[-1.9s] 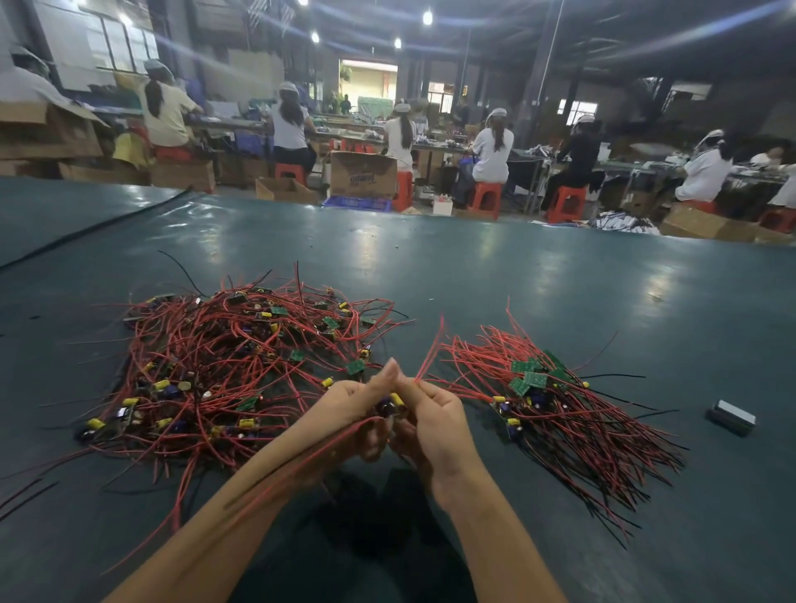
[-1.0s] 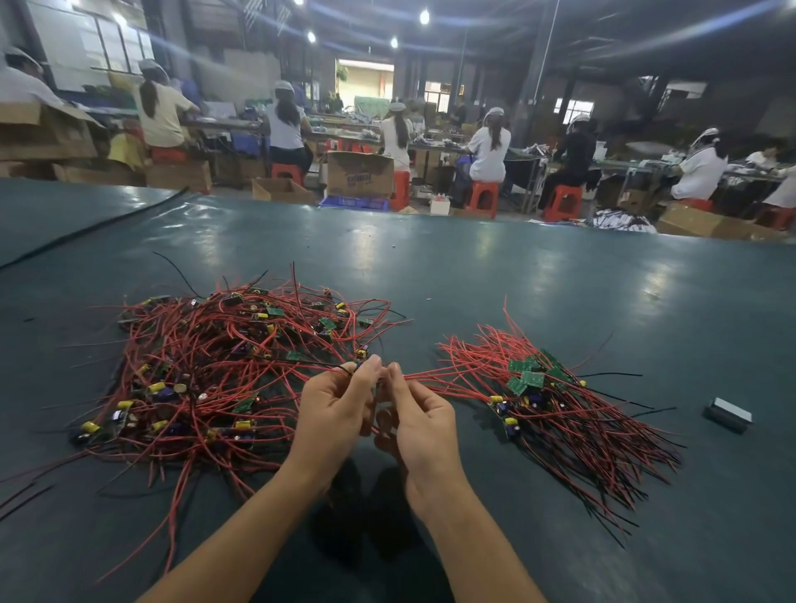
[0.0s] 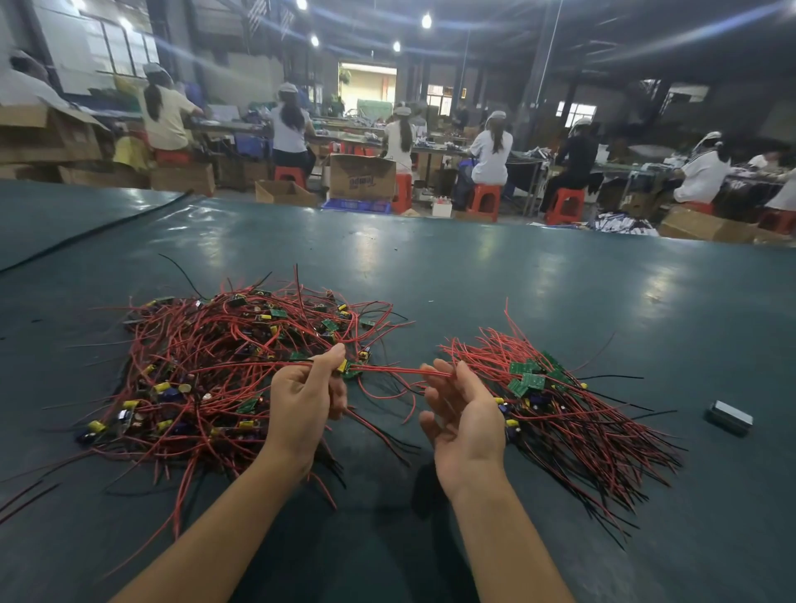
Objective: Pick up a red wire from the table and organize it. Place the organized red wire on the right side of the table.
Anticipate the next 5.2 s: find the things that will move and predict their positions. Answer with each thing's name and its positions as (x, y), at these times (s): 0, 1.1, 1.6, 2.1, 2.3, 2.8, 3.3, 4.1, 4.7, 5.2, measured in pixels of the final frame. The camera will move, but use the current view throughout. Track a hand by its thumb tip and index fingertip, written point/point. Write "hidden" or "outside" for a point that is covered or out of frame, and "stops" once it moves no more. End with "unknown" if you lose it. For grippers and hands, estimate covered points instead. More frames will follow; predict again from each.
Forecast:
red wire with small circuit board: (340, 367) (459, 351) (515, 354) (481, 387) stops
red wire with small circuit board: (355, 368) (355, 368) (355, 368) (355, 368) (355, 368) (372, 376) (402, 374) (384, 380) (379, 384) (374, 385)
left hand: (338, 345)/(337, 402) (411, 421)/(413, 364) (369, 401)/(375, 384) (355, 400)/(366, 368) (357, 391)/(368, 376) (369, 390)/(366, 363) (389, 389)/(380, 390) (376, 357)/(402, 376) (382, 361)/(382, 420) (379, 359)/(376, 416)
right hand: (451, 364)/(429, 365) (458, 321)/(447, 332) (507, 343)/(517, 343) (397, 369)/(397, 360) (386, 387)/(384, 378) (378, 389)/(378, 401) (405, 358)/(399, 368) (386, 372)/(373, 369) (434, 362)/(423, 364) (458, 360)/(450, 355)

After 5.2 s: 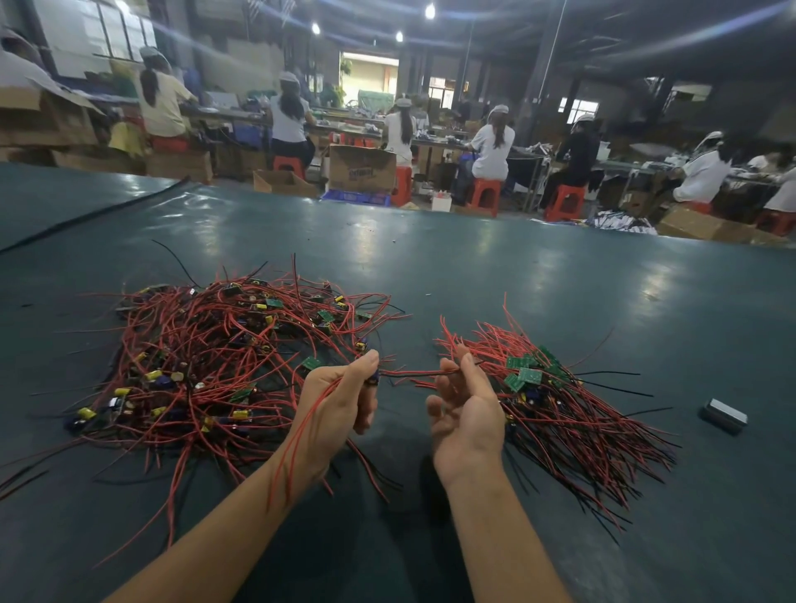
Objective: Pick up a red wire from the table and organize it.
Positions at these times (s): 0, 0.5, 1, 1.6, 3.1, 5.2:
red wire with small circuit board: (371, 377) (359, 368) (339, 354) (385, 375) (361, 366) (371, 370)
left hand: (376, 350)/(371, 409) (362, 341)/(361, 399) (340, 326)/(348, 382) (387, 353)/(386, 414) (362, 337)/(379, 379) unknown
right hand: (455, 353)/(448, 348) (457, 346)/(461, 348) (478, 339)/(468, 345) (383, 362)/(382, 365) (463, 349)/(480, 343) (384, 362)/(371, 373)

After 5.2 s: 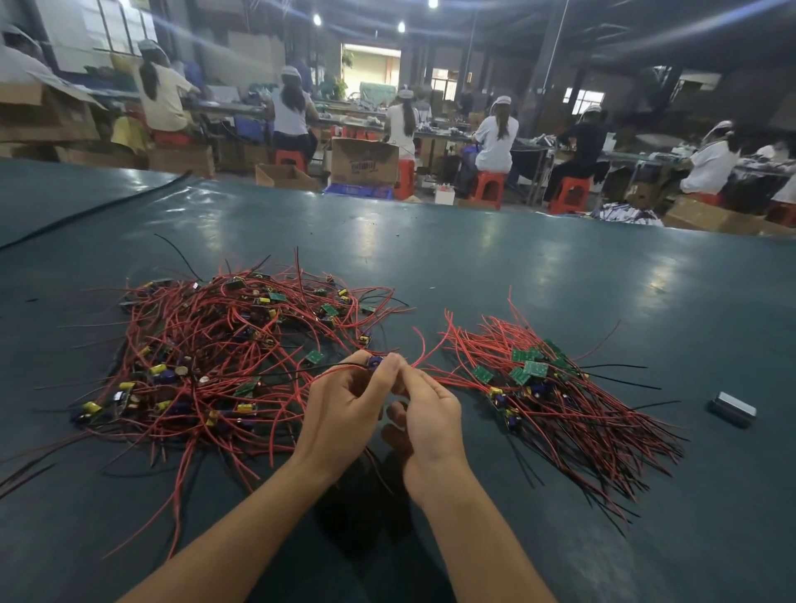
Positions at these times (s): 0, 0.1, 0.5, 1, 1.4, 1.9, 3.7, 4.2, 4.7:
red wire with small circuit board: (374, 363) (373, 361) (364, 359) (348, 350) (294, 337) (375, 359) (362, 347) (452, 344) (524, 367)
right hand: (388, 355)/(374, 366) (385, 356)/(375, 360) (435, 340)/(425, 350) (441, 342)/(444, 333) (491, 347)/(486, 342) (386, 354)/(375, 357) (402, 336)/(387, 348) (443, 329)/(446, 325) (517, 366)/(530, 348)

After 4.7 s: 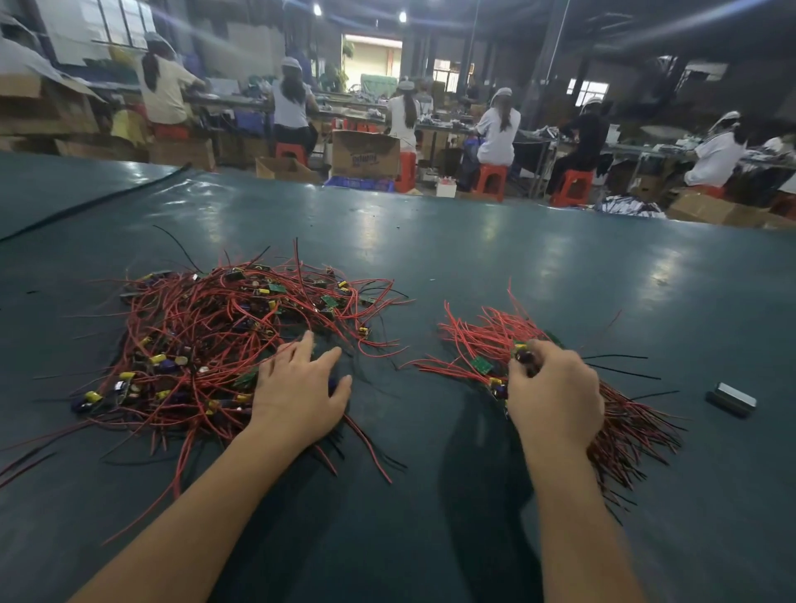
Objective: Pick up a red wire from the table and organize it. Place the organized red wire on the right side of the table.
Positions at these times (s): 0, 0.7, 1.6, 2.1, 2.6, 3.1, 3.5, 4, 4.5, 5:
red wire with small circuit board: (333, 385) (371, 377) (421, 343) (389, 349) (389, 354) (393, 361) (395, 364) (401, 378) (391, 362) (398, 371)
left hand: (350, 371)/(338, 340) (371, 380)/(391, 340) (401, 364)/(393, 391) (373, 335)/(394, 339) (378, 340)/(397, 334) (393, 344)/(391, 377) (400, 353)/(398, 382) (412, 365)/(404, 390) (397, 351)/(399, 375) (412, 360)/(400, 387)
right hand: (517, 356)/(531, 339) (406, 369)/(409, 346) (422, 331)/(416, 345) (396, 341)/(387, 351) (395, 345)/(393, 351) (408, 339)/(406, 347) (456, 336)/(452, 335) (473, 340)/(468, 333) (457, 324)/(432, 336) (448, 331)/(427, 337)

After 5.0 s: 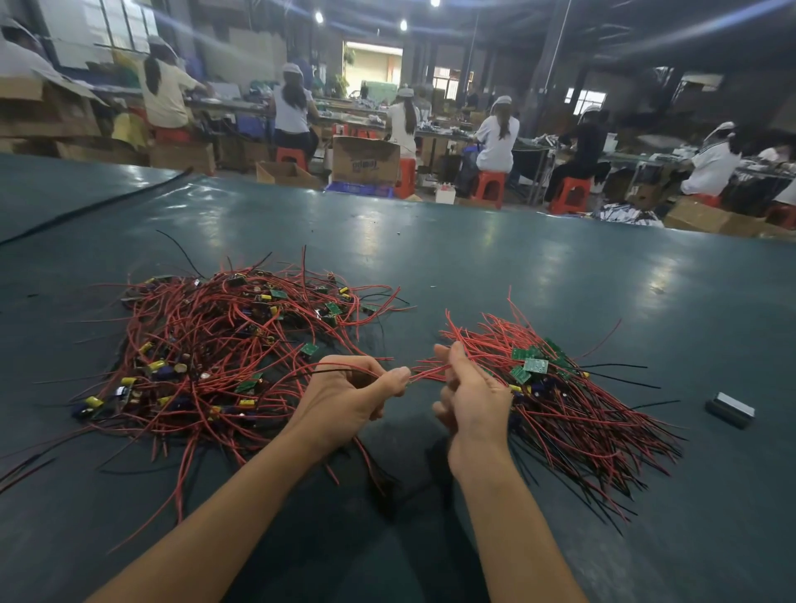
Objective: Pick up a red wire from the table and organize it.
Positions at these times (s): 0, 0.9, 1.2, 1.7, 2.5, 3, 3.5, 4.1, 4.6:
red wire with small circuit board: (400, 379) (381, 369) (388, 361) (416, 378) (381, 358) (391, 366) (383, 364) (372, 361) (381, 367)
left hand: (414, 368)/(402, 396) (392, 357)/(367, 389) (391, 343)/(394, 378) (426, 381)/(412, 367) (377, 331)/(401, 350) (394, 345)/(404, 399) (383, 340)/(394, 389) (378, 332)/(381, 388) (385, 340)/(386, 396)
right hand: (449, 339)/(429, 346) (481, 335)/(480, 317) (431, 330)/(407, 334) (435, 334)/(432, 326) (394, 343)/(376, 354) (396, 353)/(385, 370) (463, 336)/(442, 341) (467, 339)/(461, 321) (485, 344)/(475, 326)

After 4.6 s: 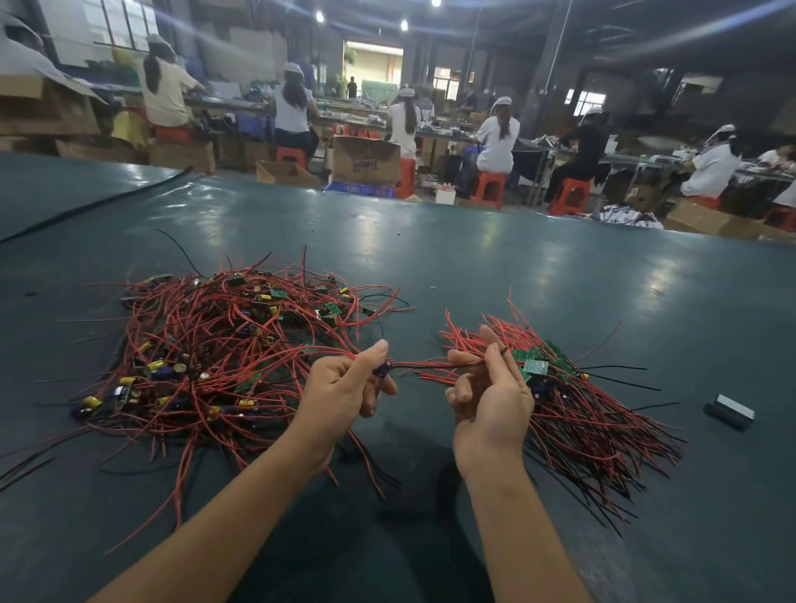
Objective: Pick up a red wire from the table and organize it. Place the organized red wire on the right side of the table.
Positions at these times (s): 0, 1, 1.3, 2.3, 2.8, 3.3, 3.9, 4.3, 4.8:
red wire with small circuit board: (381, 368) (529, 334) (525, 361) hidden hidden hidden hidden hidden hidden
red wire with small circuit board: hidden (327, 385) (345, 382) (410, 370) (429, 355) (392, 368) (374, 369) (361, 365) (387, 355)
left hand: (385, 341)/(385, 398) (417, 409)/(421, 383) (369, 390)/(360, 355) (400, 382)/(406, 359) (422, 372)/(415, 417) (391, 347)/(408, 377) (378, 341)/(368, 394) (367, 340)/(347, 384) (389, 335)/(412, 389)
right hand: (485, 345)/(475, 327) (538, 316)/(528, 306) (513, 358)/(535, 342) (408, 346)/(390, 353) (437, 341)/(426, 340) (393, 353)/(380, 358) (484, 343)/(470, 336) (481, 341)/(466, 337) (420, 339)/(399, 344)

